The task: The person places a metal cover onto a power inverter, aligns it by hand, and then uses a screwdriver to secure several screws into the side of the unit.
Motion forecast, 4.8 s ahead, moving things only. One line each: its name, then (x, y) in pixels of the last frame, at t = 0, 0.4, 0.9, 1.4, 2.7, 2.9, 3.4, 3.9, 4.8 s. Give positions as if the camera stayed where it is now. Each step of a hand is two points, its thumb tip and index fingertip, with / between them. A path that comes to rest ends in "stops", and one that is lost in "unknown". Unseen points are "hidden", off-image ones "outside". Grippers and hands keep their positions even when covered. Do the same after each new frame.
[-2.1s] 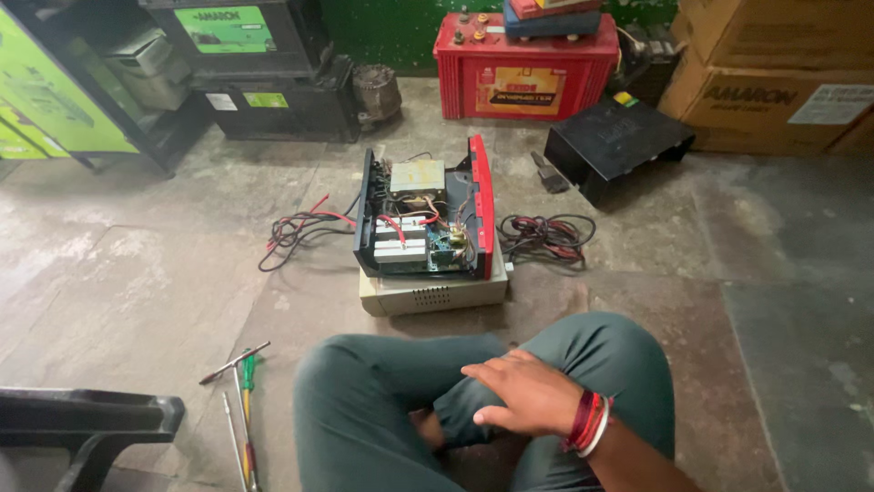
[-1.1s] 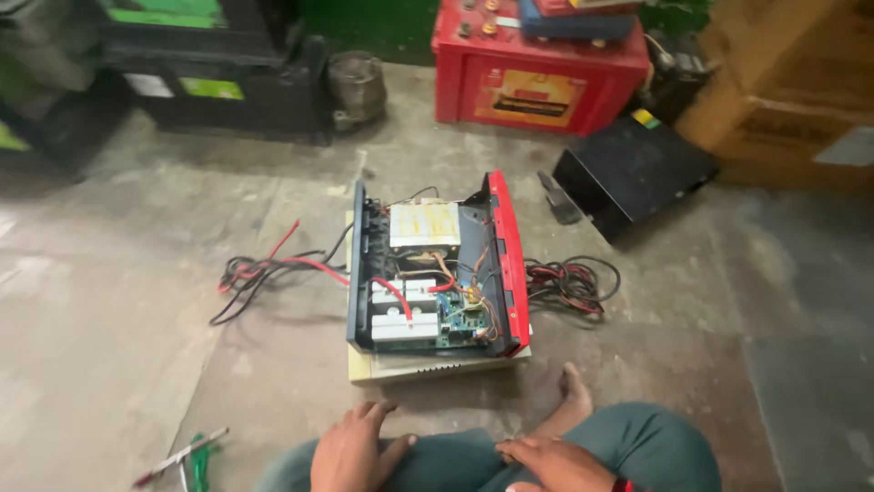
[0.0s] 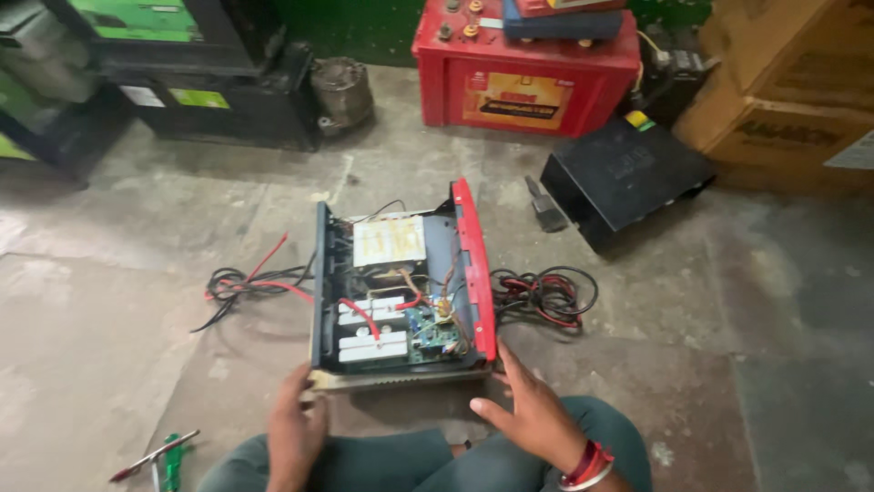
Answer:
black metal inverter cover: (628, 178) (628, 178) (619, 166) (676, 224) (369, 265) (368, 269) stops
left hand: (323, 390)/(309, 358) (304, 355)/(298, 339) (303, 371)/(301, 363) (285, 359)/(286, 349) (292, 319)/(290, 293) (294, 324)/(291, 296) (298, 333)/(296, 303) (302, 334)/(307, 309) (310, 333)/(306, 298)
right hand: (479, 403)/(499, 336) (574, 280)/(566, 275) (630, 204)/(634, 206) (736, 303)/(734, 291) (441, 322)/(449, 335) (438, 325)/(449, 338) (434, 335)/(462, 346) (432, 323)/(460, 331) (486, 304)/(494, 289)

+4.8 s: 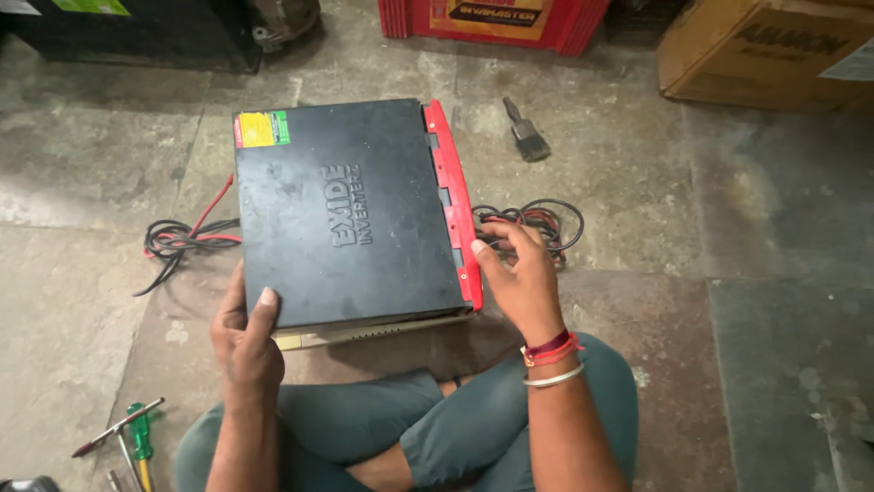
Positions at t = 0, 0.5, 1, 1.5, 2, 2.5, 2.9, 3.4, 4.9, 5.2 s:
left hand: (270, 292)/(260, 249) (261, 291)/(249, 247) (267, 295)/(257, 254) (260, 304)/(254, 265) (246, 295)/(247, 258) (264, 298)/(259, 259) (269, 300)/(263, 257) (253, 250)/(266, 266) (238, 240)/(267, 240) (231, 241)/(258, 245)
right hand: (478, 244)/(486, 226) (483, 241)/(488, 222) (484, 244)/(487, 222) (484, 248)/(486, 225) (487, 247)/(487, 222) (479, 250)/(481, 226) (452, 260)/(462, 228) (394, 322)/(393, 299) (353, 378)/(379, 358) (361, 393)/(383, 368)

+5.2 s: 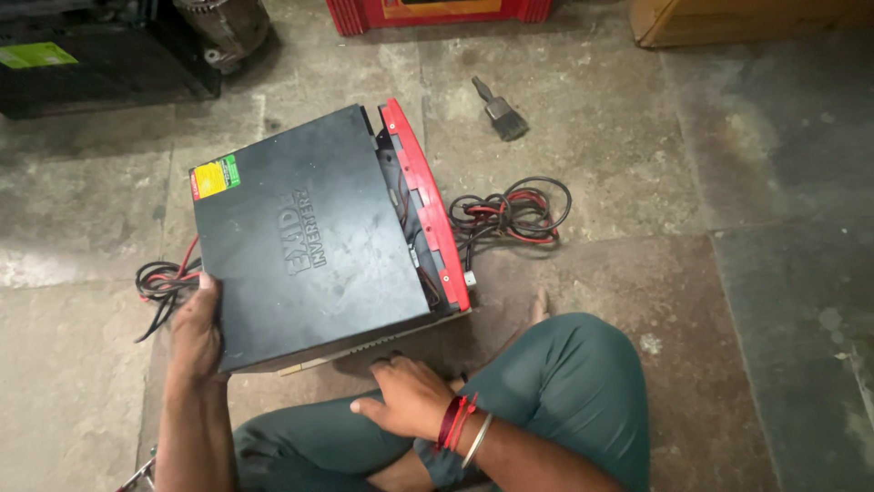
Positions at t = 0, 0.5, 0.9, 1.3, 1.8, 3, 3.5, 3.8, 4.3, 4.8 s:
black metal inverter cover: (306, 238) (306, 237) (312, 236) (312, 236) (316, 239) (326, 235) (325, 231) (325, 234) (333, 231) (333, 235)
left hand: (205, 277)/(236, 276) (207, 275)/(235, 271) (215, 277)/(242, 279) (213, 279)/(241, 282) (220, 280)/(237, 288) (283, 293)/(234, 246) (276, 288)/(239, 246) (249, 165)/(211, 140) (372, 118)/(352, 133) (365, 118)/(351, 137)
right hand: (358, 409)/(380, 379) (354, 408)/(375, 378) (352, 420)/(373, 390) (350, 421)/(373, 387) (341, 416)/(363, 372) (457, 225)/(445, 208) (441, 232)/(441, 203) (438, 236)/(441, 204) (435, 232)/(441, 198) (422, 240)/(442, 199)

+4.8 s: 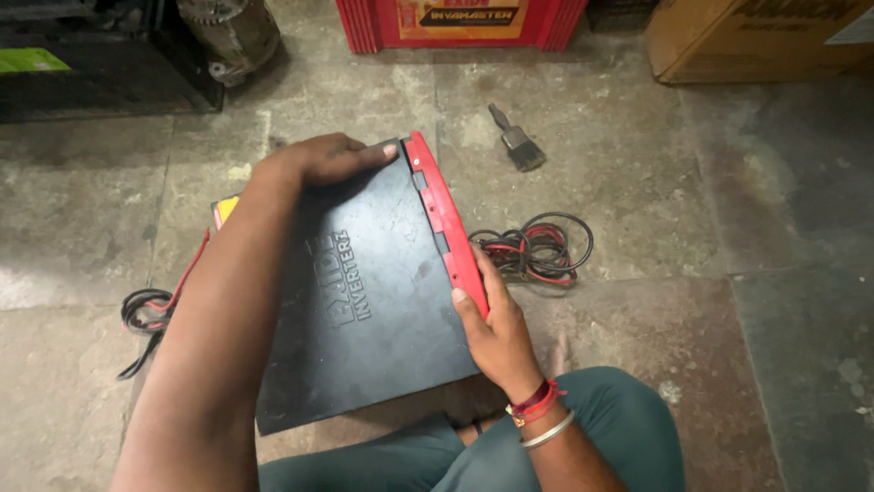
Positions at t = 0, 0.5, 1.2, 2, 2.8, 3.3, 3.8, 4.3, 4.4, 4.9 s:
black metal inverter cover: (355, 280) (352, 272) (345, 278) (346, 281) (346, 277) (343, 279) (345, 283) (341, 286) (360, 286) (373, 278)
power inverter with red front panel: (396, 257) (402, 251) (395, 253) (398, 255) (394, 253) (393, 255) (396, 267) (385, 294) stops
left hand: (395, 152)/(371, 167) (273, 170)/(263, 192) (245, 218)/(235, 199) (237, 227)/(229, 209) (252, 270)/(252, 259) (251, 268)/(238, 256) (333, 148)/(318, 130) (283, 408)/(279, 383) (280, 413)/(283, 386) (289, 396)/(299, 376)
right hand: (457, 292)/(478, 246) (463, 291)/(478, 245) (457, 295)/(469, 248) (466, 292)/(476, 246) (464, 283)/(475, 241) (467, 289)/(477, 245) (492, 266)/(476, 243) (352, 453)/(341, 345) outside/(252, 381) outside/(231, 388)

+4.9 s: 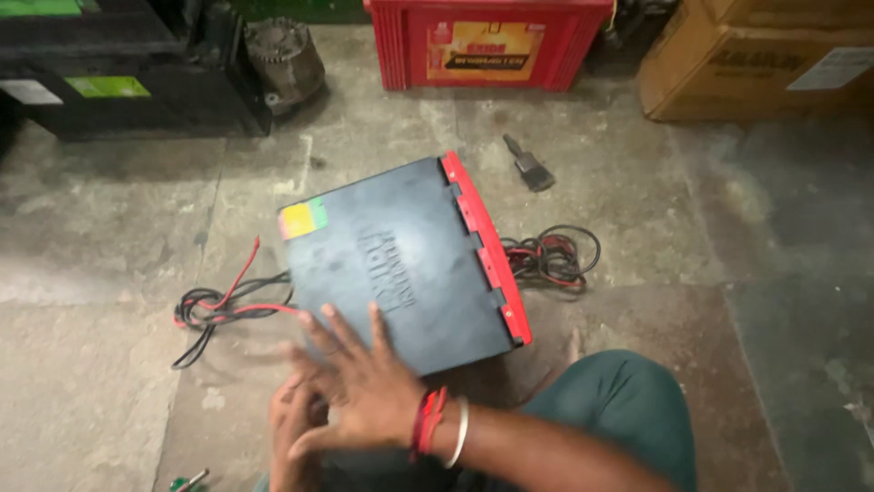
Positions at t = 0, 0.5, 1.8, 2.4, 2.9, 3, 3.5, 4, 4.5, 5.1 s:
black metal inverter cover: (393, 271) (370, 272) (374, 265) (373, 265) (379, 263) (381, 264) (385, 258) (388, 264) (381, 274) (398, 274)
power inverter with red front panel: (434, 260) (434, 260) (424, 260) (425, 257) (421, 260) (418, 261) (420, 249) (418, 255) (414, 270) (429, 272)
left hand: (318, 373)/(326, 357) (286, 322)/(299, 318) (281, 299)/(307, 309) (282, 308)/(302, 314) (318, 298)/(296, 316) (323, 295)/(292, 296) (190, 266)/(205, 252) (297, 219)/(266, 205) (296, 378)/(305, 340) (315, 407)/(327, 358)
right hand: (304, 450)/(294, 332) (503, 274)/(501, 251) (412, 149)/(418, 157) (411, 144)/(412, 145) (413, 150)/(414, 149) (413, 149)/(413, 148) (477, 182)/(463, 177) (465, 207)/(459, 187) (483, 242)/(463, 248) (507, 270)/(490, 260)

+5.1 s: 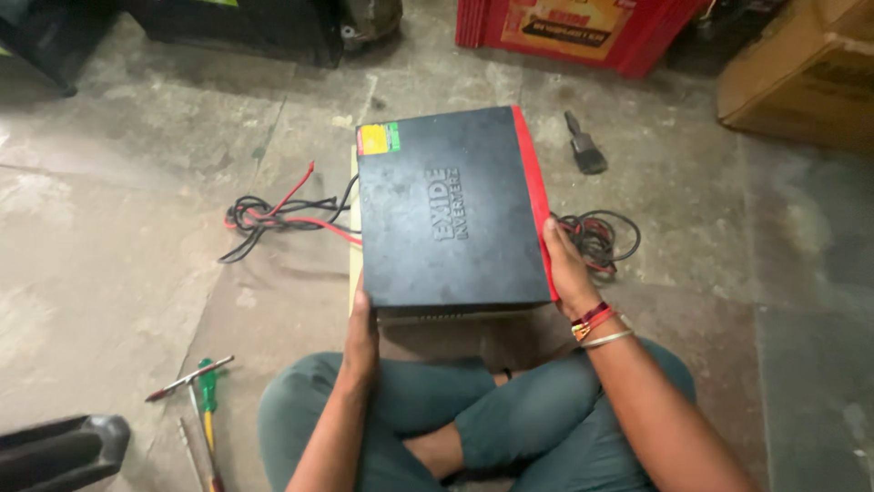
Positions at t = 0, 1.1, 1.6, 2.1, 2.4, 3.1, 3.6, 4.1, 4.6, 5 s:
black metal inverter cover: (448, 208) (455, 178) stops
power inverter with red front panel: (478, 209) (542, 179) stops
small screws: hidden hidden hidden hidden hidden hidden hidden hidden outside (360, 164)
left hand: (356, 291)/(370, 260) (461, 165)/(466, 143) (466, 173)/(475, 162) (464, 160)/(469, 153) (460, 156)/(466, 148) (460, 151)/(472, 139) (465, 150)/(474, 141) (460, 143)/(467, 135) (443, 109)/(446, 86) (363, 152)/(396, 148)
right hand: (552, 222)/(536, 216) outside outside outside outside outside outside outside outside (375, 153)/(351, 139)

